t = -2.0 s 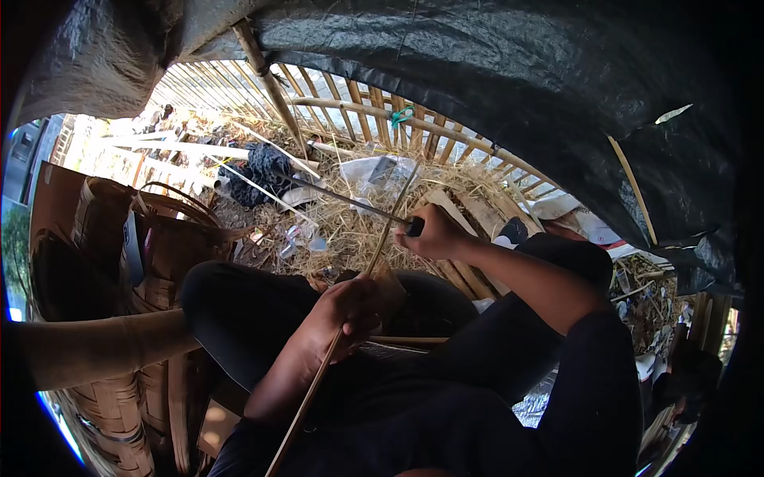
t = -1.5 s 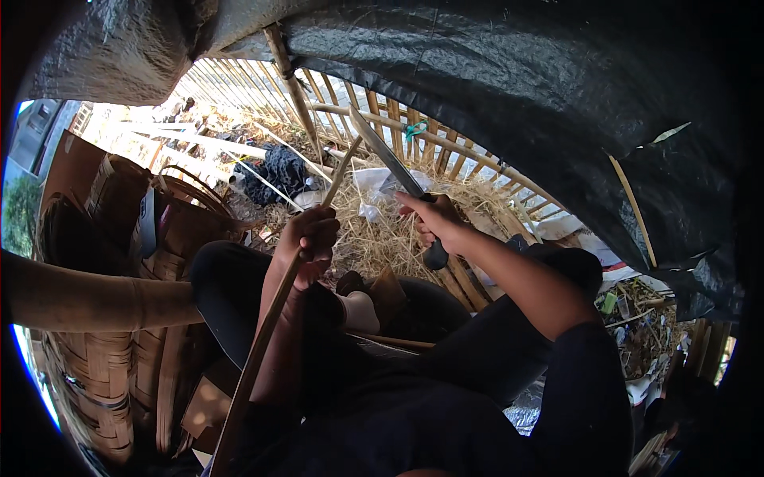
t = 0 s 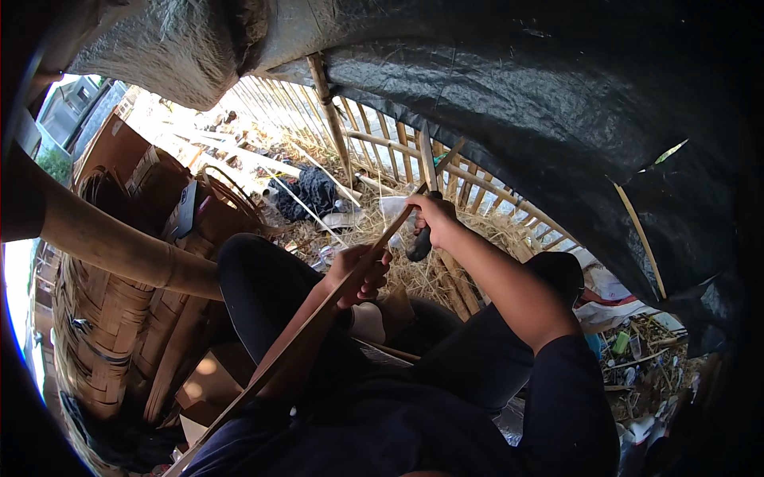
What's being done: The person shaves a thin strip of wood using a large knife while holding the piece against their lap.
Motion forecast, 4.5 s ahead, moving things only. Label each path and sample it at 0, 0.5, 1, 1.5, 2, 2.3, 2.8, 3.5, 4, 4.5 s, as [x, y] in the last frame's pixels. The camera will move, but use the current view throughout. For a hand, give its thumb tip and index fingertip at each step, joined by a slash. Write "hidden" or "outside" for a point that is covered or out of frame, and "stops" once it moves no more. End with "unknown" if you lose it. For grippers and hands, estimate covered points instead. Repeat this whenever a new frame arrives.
large knife with black handle: [431, 181] [429, 181] [430, 179] [422, 168] [438, 169] [419, 161] [362, 199] [382, 185] [419, 192] [426, 186]
long thin bamboo strip: [341, 290] [340, 286] [371, 259] [386, 252] [391, 246] [383, 234] [385, 235] [383, 245] [385, 275] [384, 291]
left hand: [373, 245]/[382, 261] [444, 331]/[441, 326] [384, 236]/[388, 246] [385, 234]/[398, 252] [395, 248]/[395, 257] [379, 220]/[397, 237] [381, 221]/[392, 243] [381, 223]/[393, 242] [388, 326]/[365, 306] [343, 327]/[343, 328]
right hand: [407, 199]/[413, 205] [407, 202]/[415, 206] [402, 206]/[412, 211] [412, 197]/[427, 214] [422, 196]/[437, 210] [424, 200]/[441, 222] [424, 217]/[439, 234] [397, 230]/[413, 236] [407, 221]/[420, 225] [416, 210]/[424, 216]

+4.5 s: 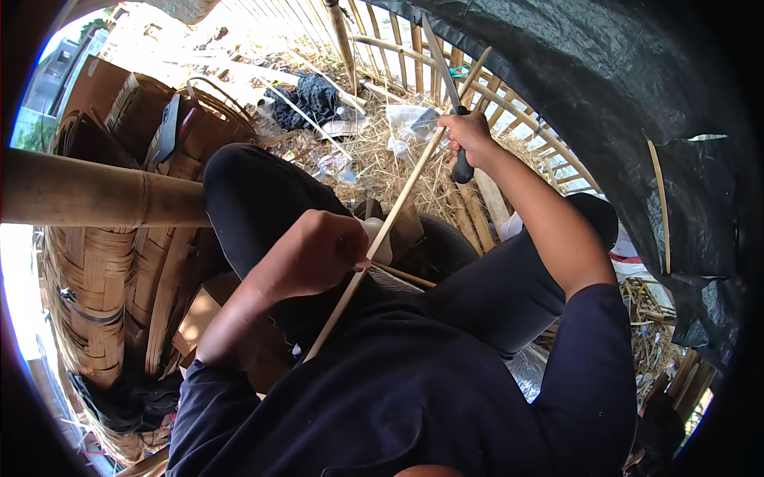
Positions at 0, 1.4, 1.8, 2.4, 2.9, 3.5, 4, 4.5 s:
large knife with black handle: [451, 93] [421, 114] [379, 84] [361, 125] [352, 148] [380, 101] [359, 143] [378, 125]
long thin bamboo strip: [396, 206] [390, 194] [390, 155] [400, 148] [400, 146] [399, 150] [404, 151] [402, 156]
left hand: [356, 251]/[356, 253] [408, 148]/[414, 174] [397, 132]/[406, 160] [397, 137]/[399, 159] [393, 138]/[398, 161] [396, 137]/[402, 161] [398, 142]/[405, 166] [399, 143]/[403, 166]
right hand: [437, 119]/[447, 126] [417, 150]/[428, 158] [423, 128]/[446, 153] [432, 125]/[454, 143] [433, 116]/[447, 134] [452, 98]/[458, 112] [440, 113]/[447, 124] [451, 99]/[460, 113]

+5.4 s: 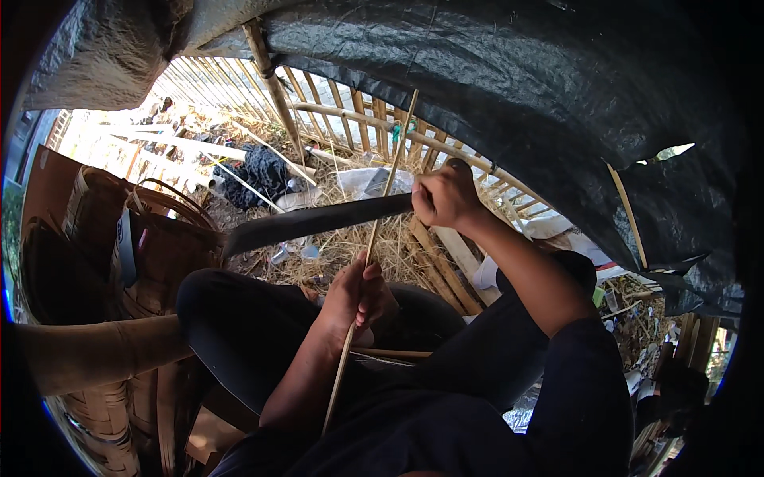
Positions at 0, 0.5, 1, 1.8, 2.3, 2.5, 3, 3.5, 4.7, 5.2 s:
large knife with black handle: [346, 215] [369, 170] [403, 126] [485, 115] [427, 125] [370, 192] [380, 187] [356, 183] [330, 223] [336, 213]
long thin bamboo strip: [369, 258] [376, 262] [380, 261] [387, 250] [355, 243] [349, 244] [350, 245] [366, 246] [363, 251] [366, 253]
left hand: [361, 249]/[370, 273] [369, 253]/[374, 279] [374, 253]/[378, 279] [370, 254]/[377, 280] [348, 227]/[363, 250] [343, 226]/[357, 243] [345, 228]/[358, 245] [355, 227]/[374, 249] [354, 242]/[371, 267] [359, 248]/[375, 277]
right hand: [422, 179]/[428, 188] [443, 156]/[451, 169] [471, 145]/[474, 161] [508, 142]/[501, 160] [465, 176]/[474, 209] [451, 194]/[461, 227] [437, 195]/[438, 233] [418, 217]/[442, 229] [386, 226]/[422, 210] [393, 219]/[425, 205]

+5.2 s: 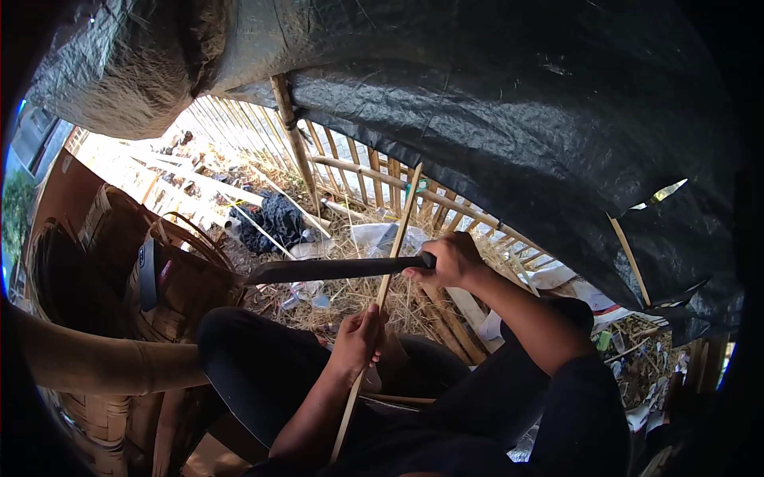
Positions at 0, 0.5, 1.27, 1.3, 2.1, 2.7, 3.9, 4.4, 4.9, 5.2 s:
large knife with black handle: [352, 268] [351, 259] [356, 283] [354, 281] [388, 187] [369, 221] [452, 170] [423, 213] [375, 244] [357, 241]
long thin bamboo strip: [380, 305] [374, 306] [383, 317] [383, 315] [383, 309] [382, 303] [366, 297] [366, 311] [384, 308] [397, 316]
left hand: [374, 301]/[386, 327] [370, 291]/[383, 317] [381, 282]/[389, 304] [382, 282]/[390, 305] [374, 286]/[384, 312] [376, 292]/[380, 318] [354, 289]/[363, 313] [362, 287]/[373, 310] [379, 286]/[389, 311] [397, 293]/[404, 321]
right hand: [404, 275]/[434, 262] [400, 269]/[430, 258] [406, 282]/[432, 263] [407, 281]/[433, 260] [431, 204]/[459, 201] [419, 236]/[448, 230] [461, 194]/[474, 213] [450, 264]/[456, 252] [441, 279]/[453, 281] [419, 299]/[424, 295]

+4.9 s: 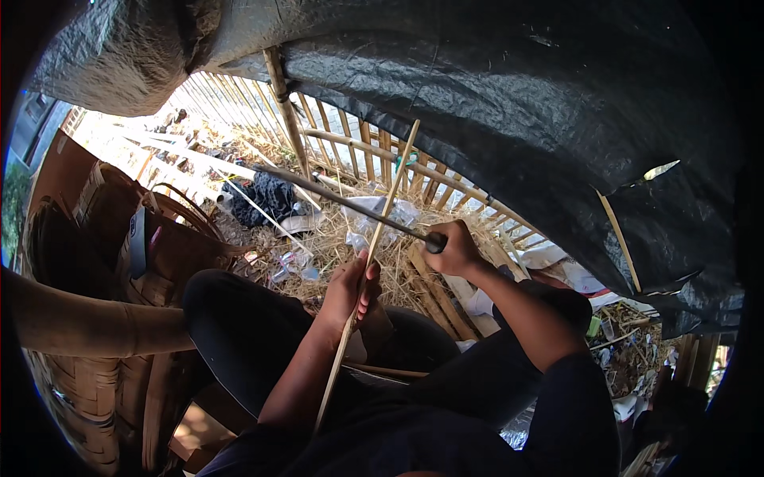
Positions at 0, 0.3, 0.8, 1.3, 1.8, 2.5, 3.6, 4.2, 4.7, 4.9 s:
large knife with black handle: [358, 209] [340, 204] [409, 142] [328, 184] [321, 241] [314, 258] [360, 183] [360, 222] [410, 135] [384, 186]
long thin bamboo strip: [365, 271] [379, 280] [379, 266] [362, 260] [361, 251] [369, 255] [378, 257] [377, 258] [383, 261] [376, 259]
left hand: [360, 248]/[370, 274] [378, 257]/[386, 286] [375, 266]/[386, 290] [349, 254]/[369, 274] [347, 255]/[365, 277] [352, 261]/[366, 285] [365, 263]/[376, 286] [360, 270]/[372, 293] [369, 265]/[379, 289] [362, 271]/[370, 293]
right hand: [424, 245]/[437, 247] [401, 263]/[406, 260] [399, 193]/[410, 206] [391, 231]/[407, 233] [405, 235]/[412, 227] [400, 242]/[409, 233] [426, 209]/[432, 203] [427, 213]/[431, 206] [447, 182]/[454, 182] [448, 193]/[456, 188]

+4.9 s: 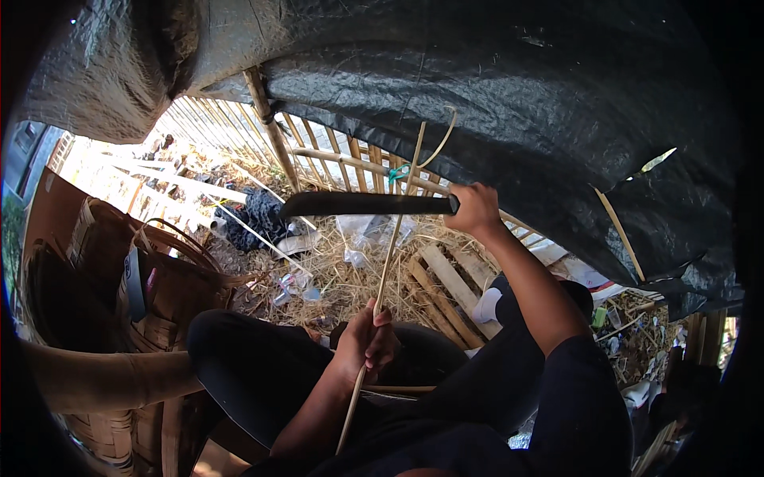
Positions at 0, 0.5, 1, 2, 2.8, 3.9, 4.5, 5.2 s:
large knife with black handle: [382, 204] [412, 160] [436, 139] [399, 160] [332, 265] [339, 236] [339, 217] [379, 168]
long thin bamboo strip: [382, 284] [384, 282] [379, 285] [326, 279] [358, 287] [371, 290] [365, 284] [375, 293]
left hand: [368, 297]/[379, 319] [368, 295]/[378, 318] [368, 311]/[370, 329] [313, 285]/[331, 304] [347, 283]/[362, 300] [360, 292]/[371, 312] [365, 284]/[374, 297] [366, 291]/[379, 305]
right hand: [448, 206]/[456, 200] [466, 200]/[473, 191] [477, 193]/[483, 187] [438, 227]/[447, 234] [412, 258]/[417, 247] [416, 238]/[421, 227] [419, 238]/[426, 232] [436, 212]/[444, 207]

